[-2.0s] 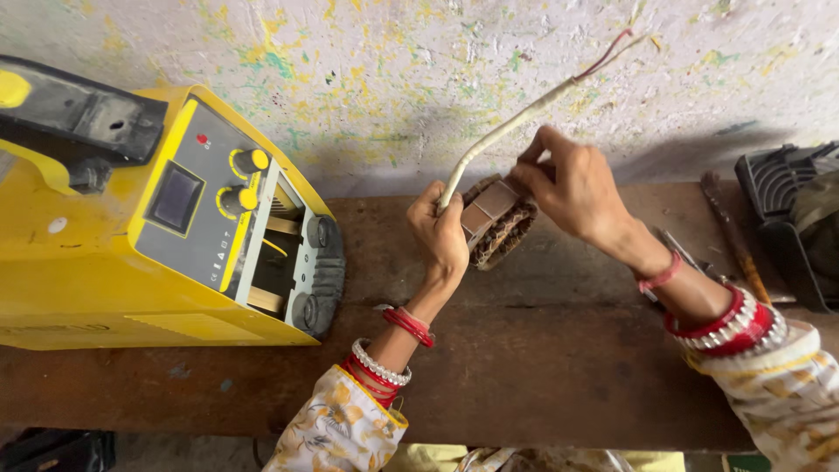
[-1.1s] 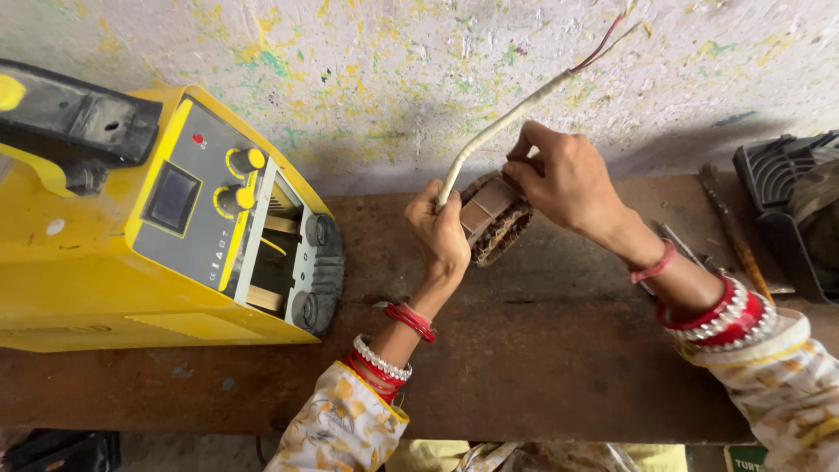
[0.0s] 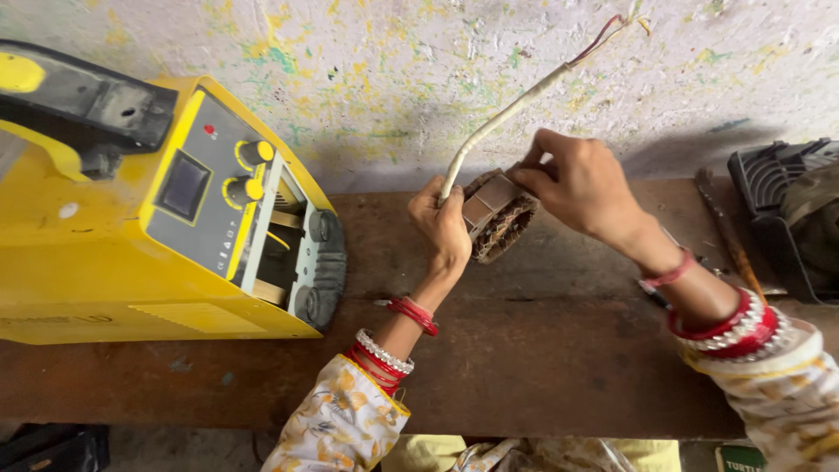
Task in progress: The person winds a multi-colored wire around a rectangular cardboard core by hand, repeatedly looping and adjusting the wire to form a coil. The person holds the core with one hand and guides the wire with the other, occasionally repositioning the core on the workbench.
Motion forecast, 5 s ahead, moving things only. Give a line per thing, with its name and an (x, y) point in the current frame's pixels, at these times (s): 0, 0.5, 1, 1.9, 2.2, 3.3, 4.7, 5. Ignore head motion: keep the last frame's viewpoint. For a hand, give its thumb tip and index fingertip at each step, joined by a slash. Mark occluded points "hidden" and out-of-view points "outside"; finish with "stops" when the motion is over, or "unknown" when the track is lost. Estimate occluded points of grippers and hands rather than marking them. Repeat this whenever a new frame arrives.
motor stator with white lead cable: (497, 215) (495, 213) (497, 216) (509, 222) (513, 208) (509, 210) (498, 218) (499, 218)
small brown sandpaper piece: (519, 174) (516, 175) (521, 175) hidden hidden hidden (532, 190) (523, 189)
left hand: (454, 190)/(455, 211) (455, 188)/(454, 210) (453, 193)/(451, 217) (509, 202)/(481, 179) (530, 228)/(480, 153) (526, 235)/(487, 155) (448, 182)/(448, 174) (482, 190)/(484, 214)
right hand: (518, 169)/(533, 171) (518, 158)/(528, 156) (529, 154)/(538, 153) (547, 196)/(543, 188) (554, 206)/(537, 184) (536, 202)/(533, 160) (541, 178)/(537, 171) (524, 181)/(531, 168)

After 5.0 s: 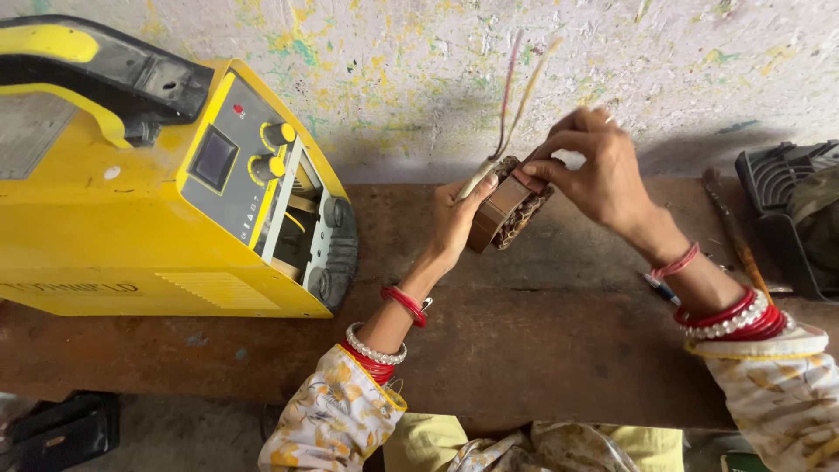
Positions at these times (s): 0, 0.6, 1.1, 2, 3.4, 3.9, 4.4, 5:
small brown sandpaper piece: (531, 176) (513, 188) (535, 163) (538, 172) (531, 167) stops
left hand: (492, 178)/(492, 202) (482, 178)/(482, 209) (476, 180)/(487, 205) (483, 182)/(499, 198) (483, 173)/(479, 210) (482, 175)/(485, 205) (483, 175)/(474, 211) (483, 176)/(482, 209)
right hand: (532, 167)/(539, 155) (518, 202)/(511, 174) (502, 223)/(490, 201) (488, 234)/(481, 204) (519, 185)/(514, 174) (535, 194)/(516, 186) (532, 189)/(521, 180) (519, 203)/(512, 188)

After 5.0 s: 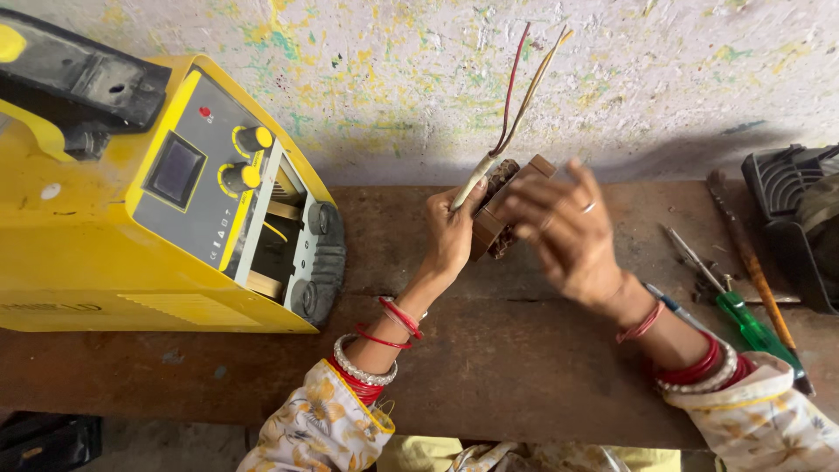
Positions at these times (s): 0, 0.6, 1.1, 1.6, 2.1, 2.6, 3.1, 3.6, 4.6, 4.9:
left hand: (479, 182)/(478, 217) (480, 180)/(471, 221) (480, 181)/(472, 220) (478, 181)/(488, 202) (478, 182)/(485, 213) (478, 181)/(487, 211) (479, 179)/(477, 216) (480, 181)/(482, 215) (478, 181)/(467, 221) (479, 183)/(481, 213)
right hand: (520, 216)/(511, 199) (535, 206)/(519, 195) (533, 214)/(508, 206) (509, 230)/(500, 204) (504, 242)/(497, 221) (506, 236)/(497, 212) (502, 235)/(496, 223) (502, 240)/(499, 223) (519, 226)/(505, 213) (515, 235)/(506, 215)

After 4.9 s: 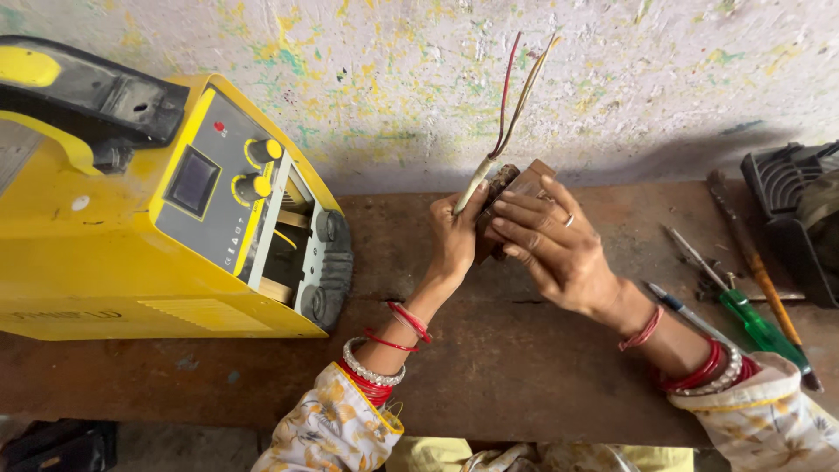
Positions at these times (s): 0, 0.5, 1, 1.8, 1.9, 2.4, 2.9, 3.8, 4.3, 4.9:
left hand: (480, 188)/(483, 217) (481, 185)/(479, 222) (481, 186)/(479, 221) (479, 185)/(483, 218) (480, 186)/(481, 222) (479, 188)/(487, 215) (480, 187)/(483, 219) (483, 185)/(492, 204) (482, 186)/(492, 201) (480, 187)/(482, 214)
right hand: (515, 237)/(506, 217) (539, 201)/(526, 193) (544, 210)/(523, 203) (514, 234)/(504, 215) (508, 239)/(502, 225) (505, 241)/(497, 220) (505, 244)/(497, 224) (522, 221)/(513, 197) (525, 219)/(514, 193) (526, 206)/(516, 184)

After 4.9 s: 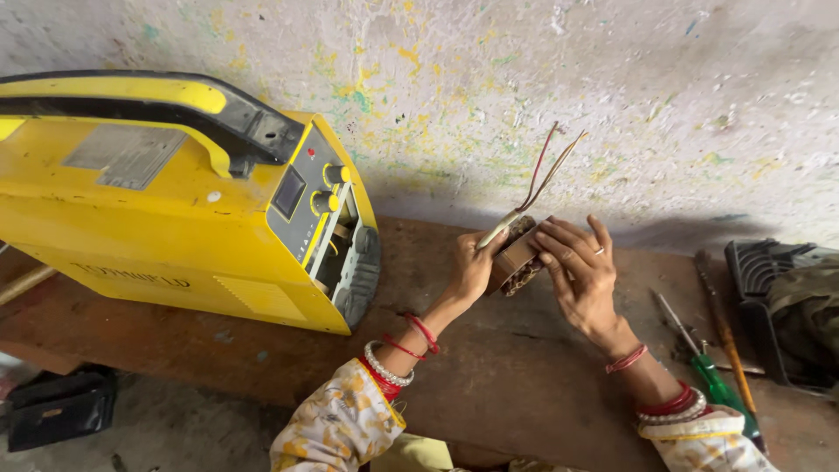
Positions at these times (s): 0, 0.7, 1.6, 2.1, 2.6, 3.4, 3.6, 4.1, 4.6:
left hand: (502, 231)/(499, 254) (503, 232)/(508, 247) (502, 231)/(510, 236) (504, 232)/(507, 251) (504, 228)/(496, 257) (504, 231)/(498, 258) (504, 229)/(497, 257) (502, 234)/(506, 251) (504, 231)/(506, 251)
right hand: (539, 255)/(534, 236) (530, 263)/(519, 252) (547, 246)/(540, 234) (548, 246)/(542, 232) (535, 263)/(526, 253) (546, 265)/(534, 253) (530, 264)/(521, 253) (546, 244)/(539, 235) (553, 245)/(546, 236)

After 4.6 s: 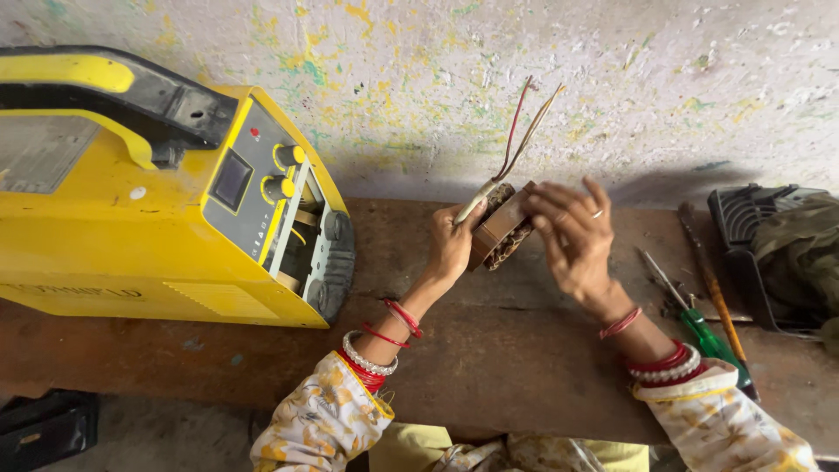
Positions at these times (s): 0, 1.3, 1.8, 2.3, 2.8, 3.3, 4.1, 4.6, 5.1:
right hand: (533, 211)/(525, 203) (528, 219)/(519, 209) (515, 236)/(503, 228) (490, 265)/(482, 245) (505, 242)/(495, 227) (520, 222)/(510, 209) (506, 244)/(495, 227) (532, 220)/(515, 209) (537, 211)/(529, 194)

